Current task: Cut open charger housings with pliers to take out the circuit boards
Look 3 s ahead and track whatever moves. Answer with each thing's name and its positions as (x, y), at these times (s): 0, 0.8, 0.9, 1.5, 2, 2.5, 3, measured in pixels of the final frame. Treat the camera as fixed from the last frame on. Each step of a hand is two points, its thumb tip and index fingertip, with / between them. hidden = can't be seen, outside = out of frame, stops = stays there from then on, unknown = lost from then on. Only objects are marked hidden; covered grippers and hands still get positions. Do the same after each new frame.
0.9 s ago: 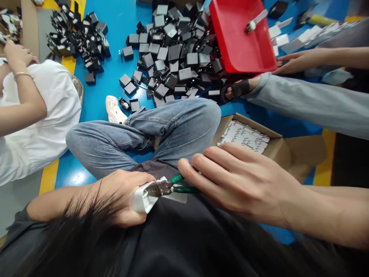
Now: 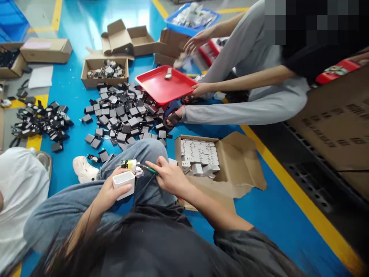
green-handled pliers: (147, 168) (171, 156) (172, 155) (180, 152) (173, 156) hidden hidden
white charger housing: (123, 185) (156, 156) (159, 159) (131, 138) (125, 116) (109, 152) (131, 165)
circuit board with white plug cap: (131, 165) (155, 154) (157, 156) (135, 136) (133, 108) (132, 116) (132, 116)
left hand: (132, 185)/(134, 175) (165, 161)/(166, 156) (168, 162)/(168, 157) (141, 137)/(138, 132) (129, 107)/(128, 107) (118, 155)/(112, 147) (140, 171)/(133, 147)
right hand: (160, 174)/(147, 162) (173, 159)/(172, 162) (176, 159)/(174, 161) (177, 154)/(179, 162) (170, 158)/(169, 164) (158, 151)/(159, 154) (141, 171)/(136, 150)

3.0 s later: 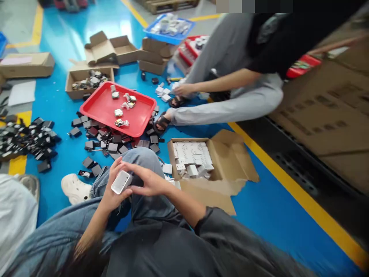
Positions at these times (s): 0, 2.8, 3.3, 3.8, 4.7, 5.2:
white charger with loose cap: hidden hidden hidden (75, 181) (101, 188) (93, 184)
right hand: (132, 187)/(125, 166) (171, 194)/(163, 187) unknown

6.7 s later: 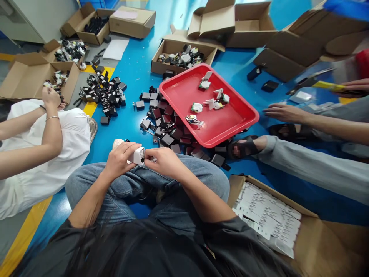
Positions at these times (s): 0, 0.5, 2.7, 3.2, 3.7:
white charger with loose cap: (137, 156) (131, 157) (141, 172) (126, 171) (122, 170)
left hand: (136, 159)/(140, 145) (141, 164)/(134, 148) (154, 182)/(143, 159) (140, 183)/(126, 158) (135, 179)/(119, 157)
right hand: (146, 160)/(147, 163) (203, 149)/(194, 141) (218, 176)/(219, 172) (208, 184)/(208, 185) (213, 181)/(212, 178)

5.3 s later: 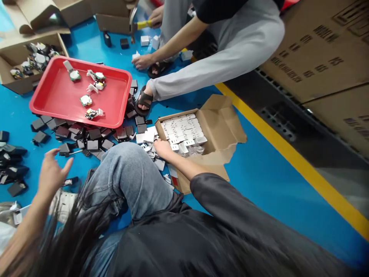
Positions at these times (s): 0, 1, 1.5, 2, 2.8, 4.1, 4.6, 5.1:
white charger: hidden (17, 227) (10, 225) (25, 208) hidden hidden hidden hidden
white charger: hidden hidden hidden (141, 137) (77, 159) (37, 219) hidden hidden
white charger: hidden hidden hidden hidden (151, 135) (35, 200) (28, 214) (29, 219)
left hand: (73, 160)/(60, 150) (44, 216)/(33, 205) (33, 217)/(23, 212) unknown
right hand: (156, 149)/(157, 145) (140, 149)/(143, 145) unknown

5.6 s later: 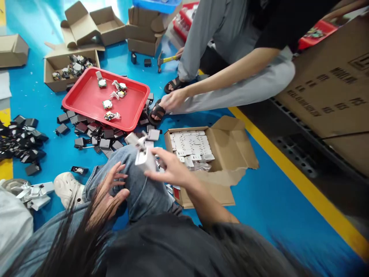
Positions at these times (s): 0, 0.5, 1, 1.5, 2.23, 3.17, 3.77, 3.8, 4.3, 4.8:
green-handled pliers: hidden (125, 232) (106, 241) (75, 256) (64, 262) (64, 262) (81, 250) (76, 257) (65, 265) outside
white charger housing: (145, 159) (67, 227) (67, 240) (65, 258) (105, 264) (102, 263) (72, 259) (72, 261) (70, 266) (76, 268)
left hand: (122, 186)/(119, 165) (77, 226)/(67, 216) (75, 240)/(66, 226) (75, 259)/(73, 236) (96, 274)/(113, 248) (111, 275)/(114, 252) (81, 261)/(80, 240) (81, 262)/(80, 240) (80, 266)/(79, 246) (85, 269)/(84, 252)
right hand: (143, 171)/(143, 153) (125, 241)/(121, 227) (119, 248)/(109, 239) (89, 264)/(90, 263) (108, 232)/(100, 225) unknown

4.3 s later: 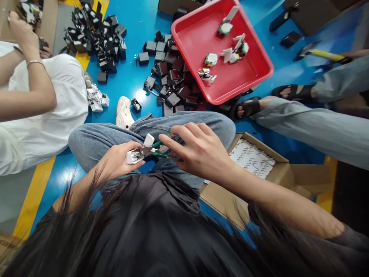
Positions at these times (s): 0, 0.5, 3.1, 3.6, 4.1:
green-handled pliers: (156, 150) (153, 155) (254, 52) (161, 111) (163, 112)
white charger housing: (134, 156) (134, 161) (143, 144) (141, 143) (145, 148)
left hand: (144, 162)/(143, 150) (144, 166)/(141, 157) (149, 149)/(148, 141) (147, 148)/(146, 138) (148, 152)/(150, 140)
right hand: (177, 146)/(161, 138) (165, 145)/(163, 146) (245, 69)/(236, 73) (168, 112)/(160, 110) (167, 116)/(160, 114)

